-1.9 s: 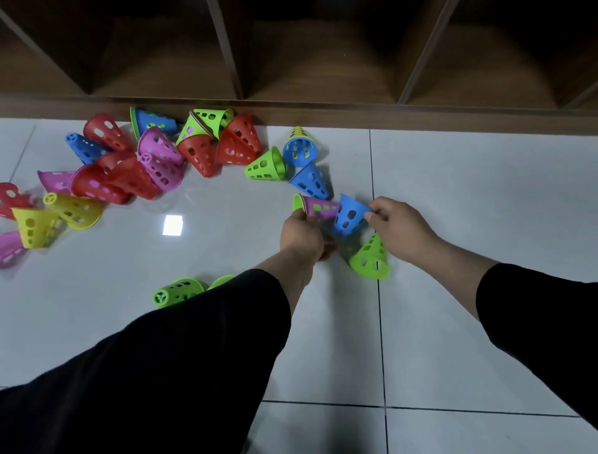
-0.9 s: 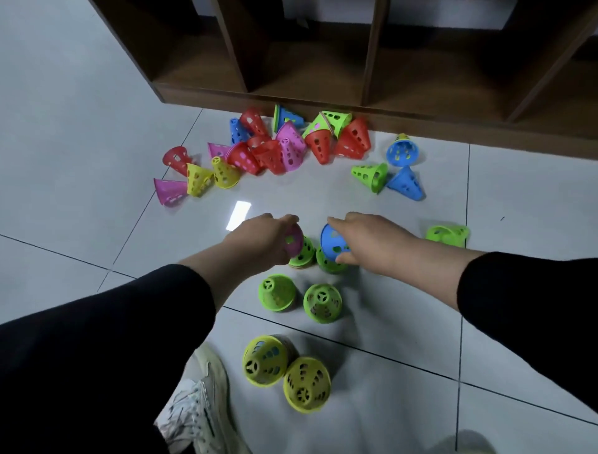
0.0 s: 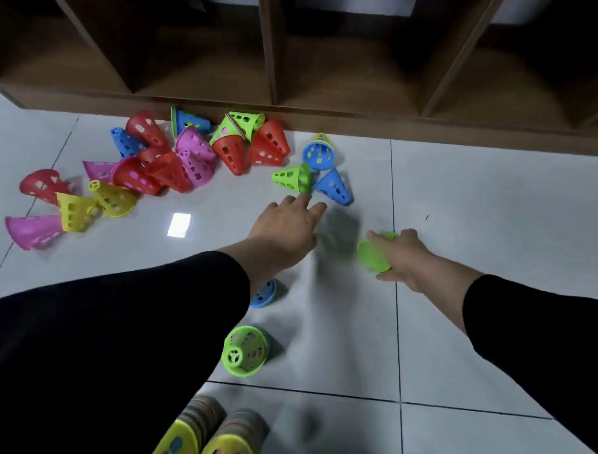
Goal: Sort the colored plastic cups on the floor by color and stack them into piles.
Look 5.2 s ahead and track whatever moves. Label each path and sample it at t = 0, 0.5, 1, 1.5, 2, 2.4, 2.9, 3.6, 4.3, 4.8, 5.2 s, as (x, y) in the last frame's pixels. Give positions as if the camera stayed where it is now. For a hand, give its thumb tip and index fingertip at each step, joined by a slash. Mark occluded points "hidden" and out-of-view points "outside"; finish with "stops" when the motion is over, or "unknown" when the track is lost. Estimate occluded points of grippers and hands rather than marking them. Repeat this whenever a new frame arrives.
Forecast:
green plastic cup: (376, 254) (376, 248) (376, 245) (317, 225) (251, 284) (252, 284) (252, 284) (252, 284) hidden hidden hidden
blue plastic cup: (334, 187) (334, 187) (335, 205) (238, 198) (214, 285) (208, 283) (208, 283) (208, 283) hidden hidden hidden
green plastic cup: (293, 178) (293, 178) (293, 178) (293, 178) (293, 178) (282, 182) (249, 187) (205, 204) (215, 283) stops
yellow cup with blue cup nested inside: (320, 153) (320, 153) (320, 153) (320, 153) (320, 153) (320, 153) (320, 153) (298, 164) (249, 285) stops
left hand: (315, 230)/(318, 201) (339, 188)/(351, 173) (325, 185)/(331, 180) (239, 206)/(228, 187) (220, 302)/(214, 262) (220, 224)/(218, 203) (248, 162)/(249, 178) (204, 180)/(202, 194) (209, 290)/(201, 253) (151, 175)/(136, 159) (166, 182)/(165, 189)
right hand: (365, 228)/(390, 239) (364, 239)/(380, 236) (367, 238)/(380, 232) (306, 235)/(312, 205) (242, 299)/(250, 261) (281, 203)/(282, 165) (240, 204)/(248, 173) (284, 166)/(301, 154) (234, 302)/(240, 266) (195, 181)/(189, 155) (201, 171)/(181, 142)

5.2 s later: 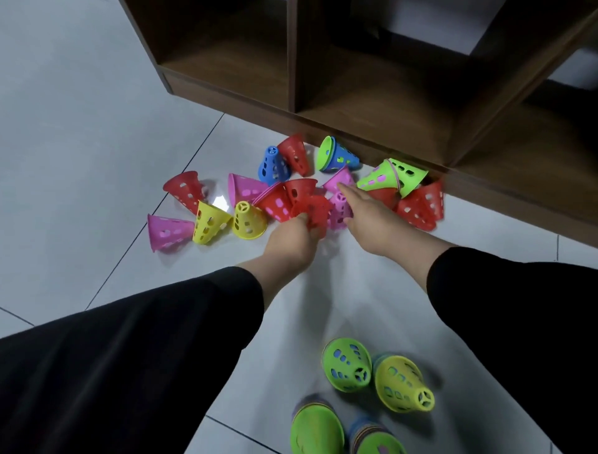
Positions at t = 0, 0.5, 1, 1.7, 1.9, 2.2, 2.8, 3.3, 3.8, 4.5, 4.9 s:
red plastic cup: (316, 213) (292, 270) (334, 329) (350, 367) (350, 367) (350, 367) (350, 367) (350, 367) hidden hidden hidden
pink plastic cup: (339, 212) (345, 246) (430, 344) (403, 390) (403, 390) (403, 390) (403, 390) (403, 390) (403, 390) hidden hidden
yellow plastic cup: (249, 220) (249, 220) (249, 220) (249, 220) (249, 220) (256, 222) (252, 254) (259, 265) (371, 375) (350, 368) (350, 368)
red cup with pink cup nested inside: (275, 201) (275, 201) (275, 201) (275, 201) (275, 201) (275, 201) (271, 224) (325, 212) (464, 427) (400, 394) (400, 394)
yellow plastic cup: (210, 223) (210, 223) (210, 223) (210, 223) (210, 223) (210, 223) (210, 223) (210, 223) (210, 223) (210, 223) (217, 212)
red plastic cup: (301, 191) (301, 191) (301, 191) (301, 191) (301, 191) (301, 191) (301, 191) (301, 191) (301, 191) (301, 191) (265, 229)
left hand: (317, 225)/(311, 230) (309, 271)/(288, 250) (343, 377)/(344, 314) (299, 316)/(289, 279) (254, 268)/(242, 235) (256, 242)/(249, 204) (241, 266)/(238, 241) (254, 278)/(241, 251) (370, 424)/(380, 360) (215, 261)/(198, 225) (223, 225)/(209, 211)
right hand: (351, 219)/(338, 182) (350, 253)/(356, 237) (444, 377)/(452, 350) (390, 351)/(393, 337) (345, 300)/(347, 276) (290, 244)/(291, 205) (265, 234)/(269, 209) (313, 223)/(325, 199) outside/(442, 361) (331, 300)/(328, 262) (283, 251)/(252, 221)

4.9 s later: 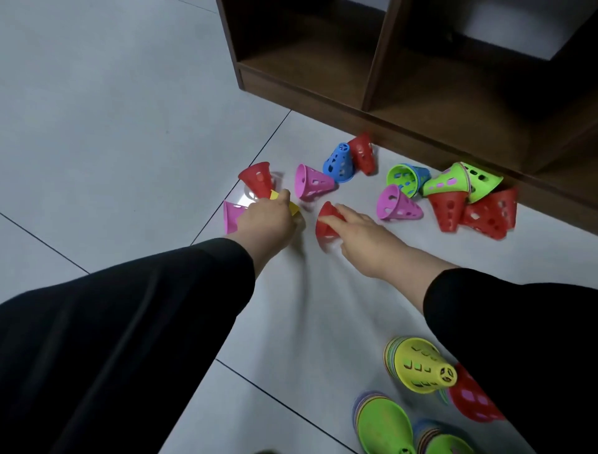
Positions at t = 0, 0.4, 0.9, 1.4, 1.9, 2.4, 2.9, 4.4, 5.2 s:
yellow plastic cup: (286, 203) (301, 239) (378, 305) (438, 378) (420, 364) (420, 364) (420, 364) hidden hidden
red plastic cup: (329, 223) (345, 236) (515, 312) (477, 393) (480, 391) (480, 391) (480, 391) hidden hidden
pink plastic cup: (397, 204) (397, 204) (397, 204) (397, 204) (397, 204) (401, 207) (396, 244) (456, 303) (447, 292)
red plastic cup: (448, 210) (448, 210) (448, 210) (448, 210) (448, 210) (441, 206) (477, 254) (495, 312) (499, 307)
stack of mixed-color cups: (416, 363) (416, 363) (416, 363) (416, 363) (416, 363) (416, 363) (416, 363) (444, 302) (433, 291)
stack of mixed-color cups: (468, 396) (468, 396) (468, 396) (468, 396) (468, 396) (468, 396) (468, 396) (479, 314) (483, 307)
green-topped stack of cups: (443, 441) (443, 441) (443, 441) (443, 441) (443, 441) (443, 441) (443, 441) (443, 441) outside
left hand: (294, 216)/(281, 201) (295, 250)/(290, 232) (399, 343)/(397, 280) (445, 405)/(461, 374) (387, 244)/(368, 224) (406, 218)/(404, 224) (418, 232)/(394, 234) (452, 312)/(455, 289) outside/(387, 395)
right hand: (351, 245)/(322, 214) (339, 250)/(355, 241) (504, 330)/(549, 323) (493, 426)/(493, 380) (473, 271)/(479, 244) (451, 219)/(453, 189) (464, 249)/(492, 253) (493, 328)/(511, 295) outside/(467, 448)

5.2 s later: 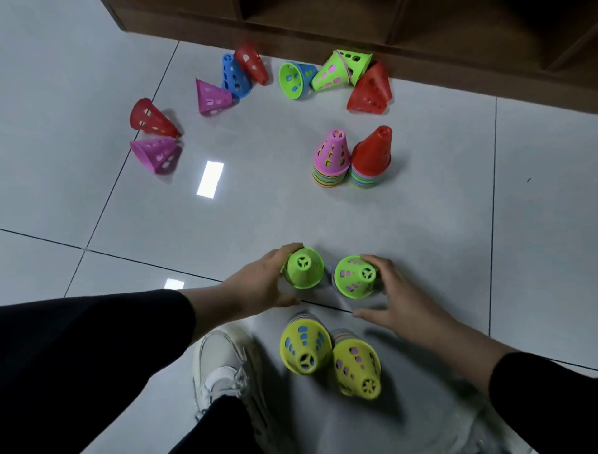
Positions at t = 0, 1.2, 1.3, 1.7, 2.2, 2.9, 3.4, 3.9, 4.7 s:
blue cup with green cup nested inside: (297, 80) (297, 80) (297, 80) (298, 77) (300, 84) (296, 77) (287, 87) (330, 147) (331, 138)
red plastic cup: (366, 97) (366, 97) (366, 97) (362, 98) (369, 115) (377, 129) (425, 95) (372, 145) (367, 151)
green-topped stack of cups: (303, 268) (323, 194) stops
green-topped stack of cups: (355, 276) (364, 191) stops
left hand: (299, 302)/(301, 244) (282, 177)/(285, 154) (284, 150)/(282, 127) (307, 91)/(290, 84) (312, 95)/(308, 97) (306, 70)/(307, 78) (280, 61)/(292, 76) (321, 158)/(349, 113) (273, 125)/(264, 101)
right hand: (353, 314)/(360, 256) (411, 186)/(413, 173) (413, 146)/(415, 132) (372, 105)/(365, 71) (365, 119)/(373, 107) (376, 134)/(380, 119) (420, 106)/(413, 57) (373, 149)/(374, 120) (352, 106)/(349, 81)

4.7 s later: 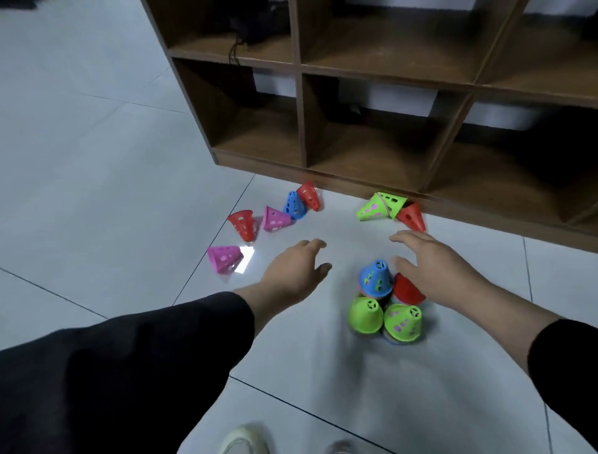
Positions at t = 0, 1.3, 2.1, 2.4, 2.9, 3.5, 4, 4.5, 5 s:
pink plastic cup: (224, 258) (231, 260) (390, 259) (373, 281) (373, 281) (373, 281) (373, 281) hidden hidden
pink plastic cup: (276, 219) (268, 234) (423, 276) (408, 288) (408, 288) (408, 288) (408, 288) hidden hidden
red plastic cup: (243, 225) (243, 225) (243, 225) (243, 225) (236, 229) (252, 231) (342, 235) (374, 281) (377, 287)
blue plastic cup: (294, 206) (294, 206) (294, 206) (294, 206) (290, 207) (300, 230) (418, 217) (411, 283) (409, 282)
left hand: (328, 264)/(322, 242) (233, 258)/(221, 262) (399, 266)/(390, 245) (348, 240)/(338, 230) (234, 223)/(214, 213) (244, 216)/(245, 230) (346, 240)/(340, 211) (389, 266)/(384, 238) (299, 204)/(282, 194)
right hand: (394, 259)/(391, 237) (262, 242)/(267, 228) (421, 287)/(420, 255) (395, 249)/(398, 238) (290, 215)/(286, 195) (297, 226)/(302, 216) (415, 224)/(416, 203) (411, 268)/(412, 250) (369, 215)/(378, 205)

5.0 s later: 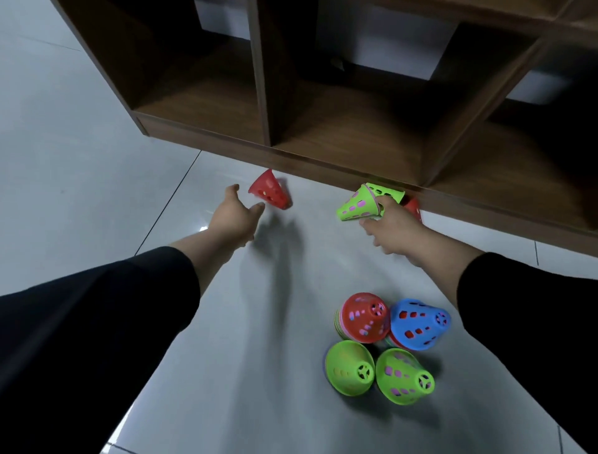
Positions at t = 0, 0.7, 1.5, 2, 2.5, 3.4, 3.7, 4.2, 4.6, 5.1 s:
red plastic cup: (269, 189) (284, 216) (370, 312) (369, 317) (369, 317) (369, 317) (369, 317) hidden hidden hidden
green cup with pink cup nested inside: (358, 205) (345, 231) (445, 319) (419, 323) (419, 323) (419, 323) (419, 323) hidden hidden hidden
green plastic cup: (388, 194) (388, 194) (388, 194) (388, 194) (385, 209) (344, 231) (347, 301) (377, 323) (377, 356) (377, 356)
red plastic cup: (413, 208) (413, 208) (413, 208) (413, 208) (402, 217) (476, 269) (510, 311) (423, 328) (438, 373) (438, 373)
left hand: (261, 202)/(236, 186) (271, 212)/(272, 221) (368, 341)/(383, 281) (380, 265)/(368, 230) (372, 224)/(390, 191) (339, 259)/(329, 235) (356, 327)/(349, 284) (379, 325)/(384, 270) outside outside
right hand: (359, 219)/(370, 204) (351, 212)/(352, 223) (451, 356)/(431, 285) (444, 269)/(444, 248) (407, 231)/(409, 201) (478, 268)/(493, 278) (501, 342)/(514, 306) (439, 336)/(437, 281) outside outside

